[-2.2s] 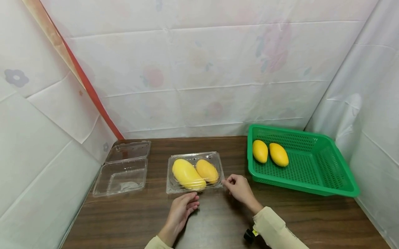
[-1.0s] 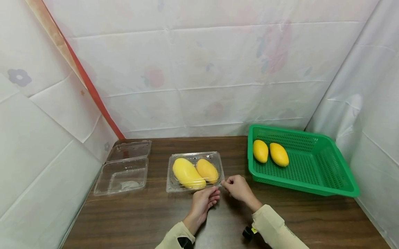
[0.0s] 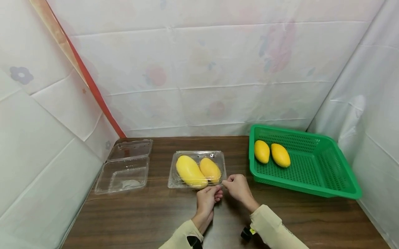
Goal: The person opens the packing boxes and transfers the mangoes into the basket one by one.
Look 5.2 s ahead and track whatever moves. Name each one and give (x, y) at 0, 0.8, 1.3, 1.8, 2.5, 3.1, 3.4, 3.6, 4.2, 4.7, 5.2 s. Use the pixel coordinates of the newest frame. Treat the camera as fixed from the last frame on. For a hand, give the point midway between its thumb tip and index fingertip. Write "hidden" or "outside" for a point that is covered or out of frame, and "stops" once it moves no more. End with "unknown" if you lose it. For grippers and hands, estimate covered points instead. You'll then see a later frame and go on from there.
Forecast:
left hand: (216, 188) (217, 189) (211, 188) (202, 188) (191, 188) (181, 188) (177, 188) (176, 189) (175, 188) (176, 189) (177, 191)
right hand: (222, 184) (220, 174) (219, 174) (219, 175) (220, 175) (221, 176) (222, 176) (222, 176) (221, 177) (205, 177) (189, 184)

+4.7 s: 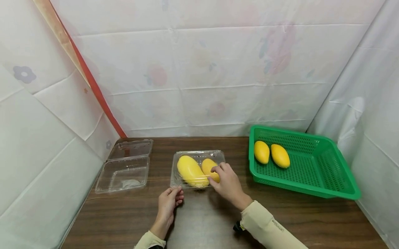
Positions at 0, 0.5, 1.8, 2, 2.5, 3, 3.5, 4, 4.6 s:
right hand: (204, 177) (189, 184) (184, 184) (184, 184) (180, 184) (178, 183) (180, 170) (185, 170) (193, 171)

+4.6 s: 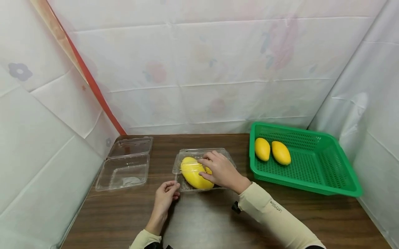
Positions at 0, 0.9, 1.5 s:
right hand: (193, 169) (200, 157) unknown

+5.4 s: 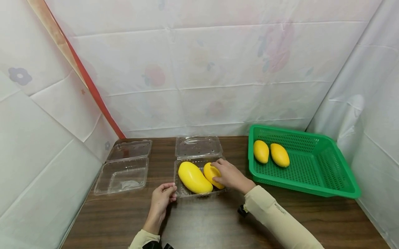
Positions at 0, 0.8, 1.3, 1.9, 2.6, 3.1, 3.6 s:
small orange-yellow mango: (214, 175) (213, 175) (213, 176) (214, 177) (213, 172) (218, 165) hidden
right hand: (206, 173) (203, 175) (202, 175) (201, 176) (202, 171) (207, 163) unknown

